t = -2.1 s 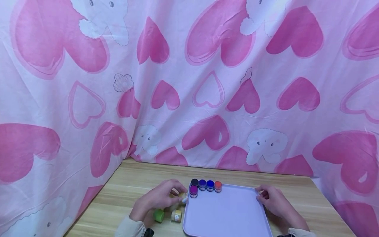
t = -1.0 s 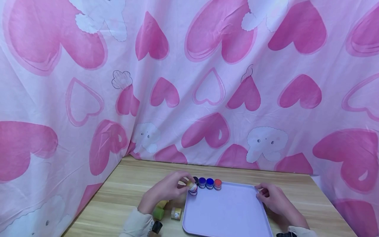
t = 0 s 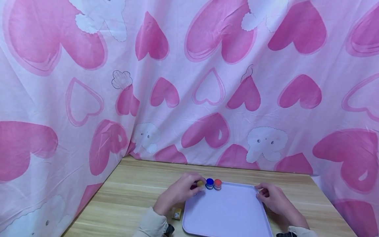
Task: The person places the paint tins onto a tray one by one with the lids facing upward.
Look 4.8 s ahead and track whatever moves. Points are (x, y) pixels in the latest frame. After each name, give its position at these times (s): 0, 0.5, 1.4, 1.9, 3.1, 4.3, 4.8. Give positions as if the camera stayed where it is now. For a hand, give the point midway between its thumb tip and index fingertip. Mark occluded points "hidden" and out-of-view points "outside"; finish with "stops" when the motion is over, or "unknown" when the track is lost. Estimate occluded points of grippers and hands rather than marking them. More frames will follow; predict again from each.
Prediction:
left hand: (205, 188) (206, 192) (205, 194) (205, 194) (182, 192) (175, 197) (179, 194)

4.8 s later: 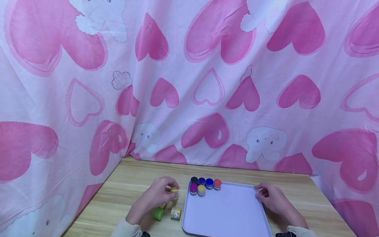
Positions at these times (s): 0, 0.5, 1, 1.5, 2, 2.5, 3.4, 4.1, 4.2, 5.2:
yellow paint tin: (174, 192) (182, 189) (193, 187) (202, 186) (207, 186) (209, 188) stops
left hand: (178, 194) (186, 191) (197, 190) (207, 188) (211, 189) (214, 190) (213, 194) (209, 192) (207, 190) (188, 190)

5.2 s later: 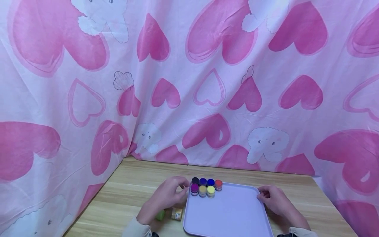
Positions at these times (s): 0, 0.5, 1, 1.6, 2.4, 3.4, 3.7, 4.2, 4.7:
yellow paint tin: (162, 203) (162, 203) (162, 203) (164, 200) (173, 191) (189, 185) (195, 184) (203, 184) (210, 184)
left hand: (189, 190) (176, 194) (170, 198) (168, 204) (177, 191) (194, 185) (201, 185) (208, 186) (213, 187)

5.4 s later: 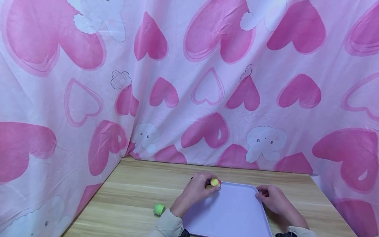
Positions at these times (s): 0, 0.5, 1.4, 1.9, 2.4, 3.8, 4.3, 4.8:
yellow paint tin: (216, 184) (217, 188) (218, 191) stops
left hand: (219, 186) (221, 190) (221, 193) (221, 193) (219, 193) (191, 193) (183, 194) (173, 199)

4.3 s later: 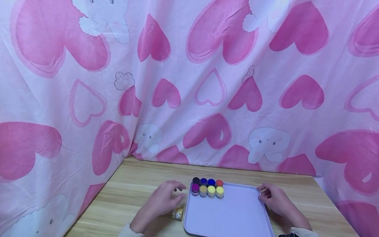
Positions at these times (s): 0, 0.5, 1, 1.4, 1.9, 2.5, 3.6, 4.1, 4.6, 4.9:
green paint tin: (162, 210) (162, 210) (162, 210) (164, 208) (165, 204) (169, 199) (184, 192) (189, 192) (192, 195) (193, 196)
left hand: (185, 194) (175, 199) (168, 203) (168, 207) (169, 205) (171, 199) (186, 192) (193, 194) (196, 196) (197, 197)

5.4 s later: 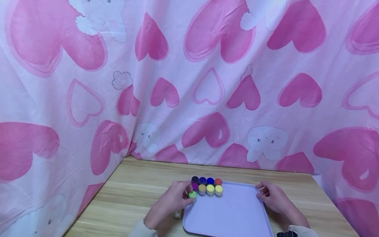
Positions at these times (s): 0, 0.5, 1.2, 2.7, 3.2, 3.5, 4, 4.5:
golden ochre paint tin: (177, 214) (177, 214) (177, 214) (177, 214) (177, 211) (177, 210) (179, 206) (184, 201)
left hand: (195, 200) (195, 199) (194, 200) (180, 210) (178, 214) (179, 212) (181, 206) (186, 200)

